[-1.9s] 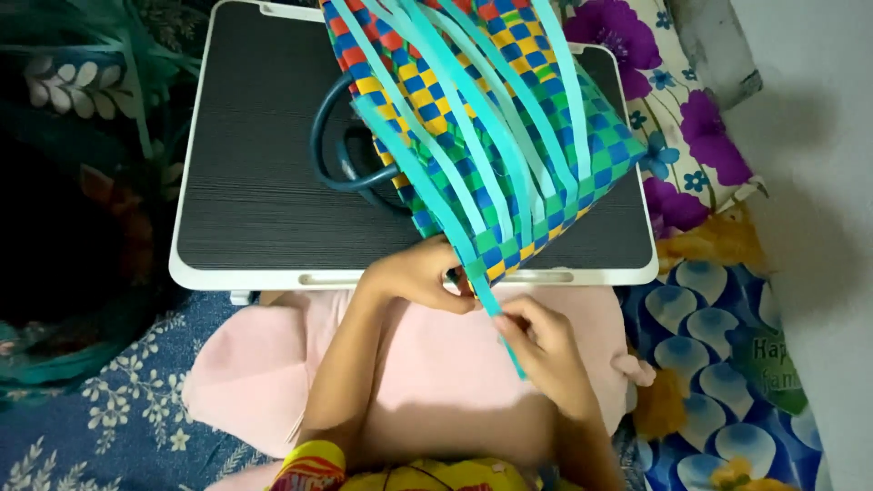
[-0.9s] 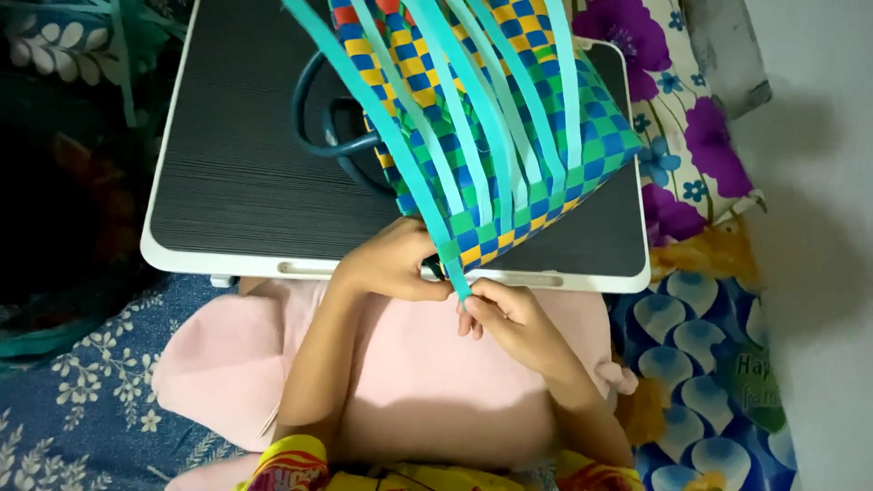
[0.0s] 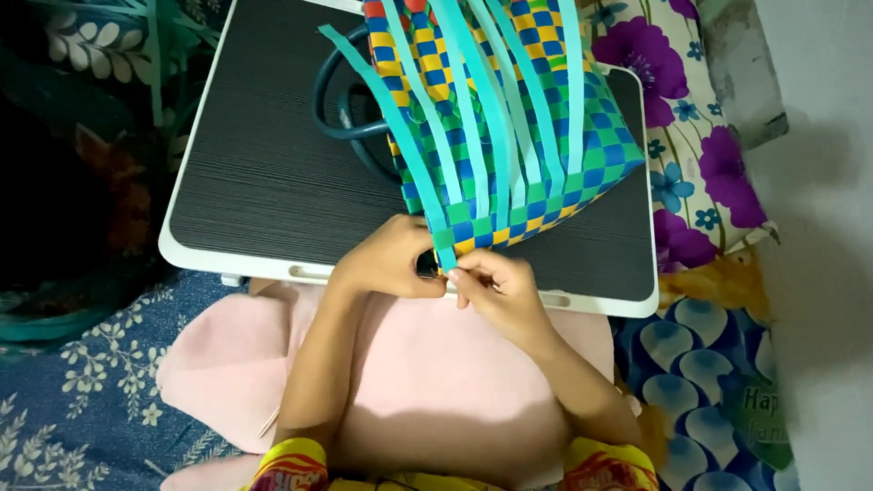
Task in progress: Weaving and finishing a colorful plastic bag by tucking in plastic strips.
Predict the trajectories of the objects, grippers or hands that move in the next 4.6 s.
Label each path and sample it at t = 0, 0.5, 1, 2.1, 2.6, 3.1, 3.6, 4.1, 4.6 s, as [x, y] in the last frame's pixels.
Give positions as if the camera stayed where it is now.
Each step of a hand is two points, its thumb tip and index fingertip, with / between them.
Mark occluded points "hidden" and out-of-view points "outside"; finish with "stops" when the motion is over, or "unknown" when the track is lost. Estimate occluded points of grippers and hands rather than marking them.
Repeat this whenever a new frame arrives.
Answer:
colorful woven plastic bag: [498, 109] [500, 114] [499, 115] [493, 122] [459, 106] [467, 88] [462, 82] [452, 76] [450, 86]
bunch of teal plastic strips: [484, 106] [486, 113] [490, 112] [481, 118] [417, 94] [429, 77] [429, 77] [422, 72] [397, 68]
left hand: [446, 284]/[450, 266] [445, 286]/[451, 266] [448, 290]/[453, 273] [436, 279]/[439, 261] [323, 177]/[328, 211] [324, 162]/[331, 157] [363, 173]/[348, 131] [377, 104]/[351, 120] [378, 89]/[385, 112]
right hand: [452, 277]/[450, 283] [447, 272]/[454, 275] [449, 257]/[466, 260] [473, 285]/[469, 259] [483, 282]/[477, 279] [474, 291]/[467, 287] [570, 200]/[563, 196] [517, 91]/[522, 88] [411, 115]/[438, 83]

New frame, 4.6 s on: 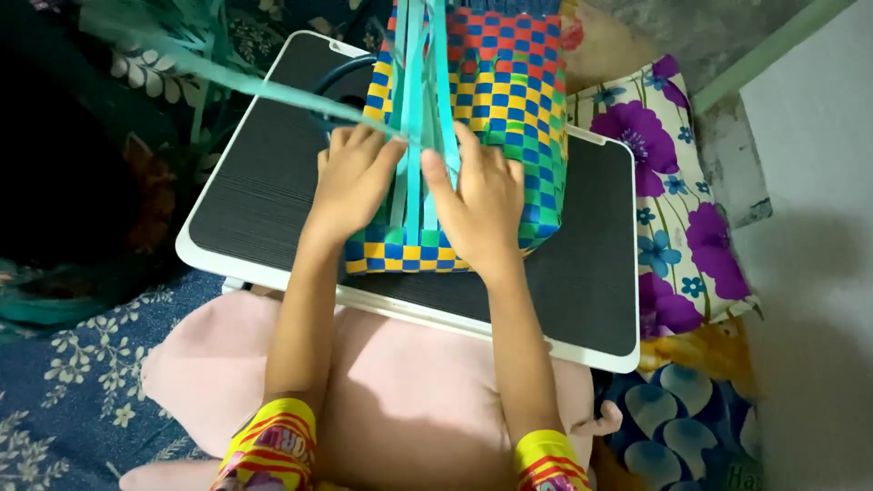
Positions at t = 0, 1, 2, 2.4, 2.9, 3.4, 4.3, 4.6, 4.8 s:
colorful woven plastic bag: [464, 136] [451, 147] [449, 157] [454, 153] [455, 154] [460, 158] [490, 164] [551, 177] [600, 182]
bunch of teal plastic strips: [420, 116] [354, 153] [368, 156] [374, 151] [364, 151] [363, 155] [243, 146] [338, 157] [331, 146]
left hand: [402, 129]/[405, 151] [388, 209]/[369, 123] [344, 319]/[378, 151] [399, 193]/[393, 155] [380, 163]/[373, 127] [387, 166]/[398, 139] [255, 193]/[255, 176] [343, 180]/[316, 193] [340, 165]/[314, 187]
right hand: [427, 151]/[453, 131] [371, 249]/[379, 181] [387, 206]/[405, 181] [393, 212]/[409, 178] [452, 192]/[405, 190] [503, 168]/[465, 161] [483, 168]/[511, 178] [539, 195]/[592, 189] [580, 192]/[641, 195]

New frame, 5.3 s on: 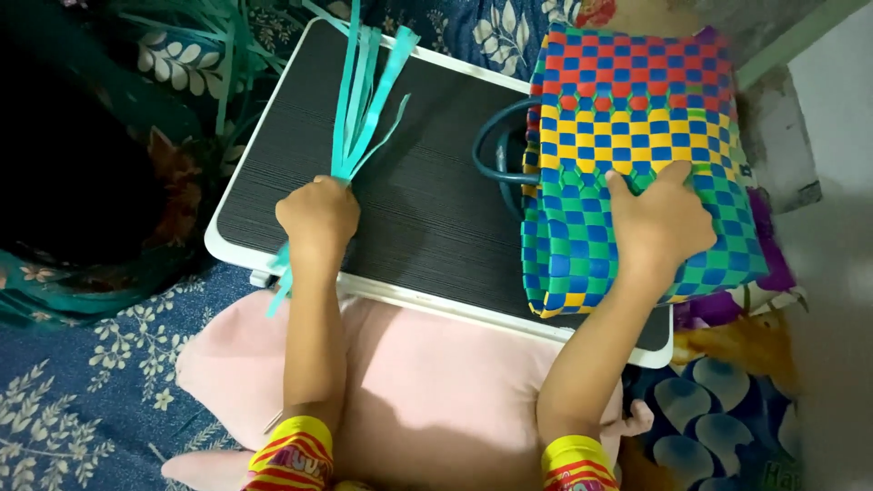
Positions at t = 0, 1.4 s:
left hand: [335, 190]/[329, 210] [412, 190]/[395, 170]
right hand: [616, 169]/[677, 176] [736, 234]/[742, 266]

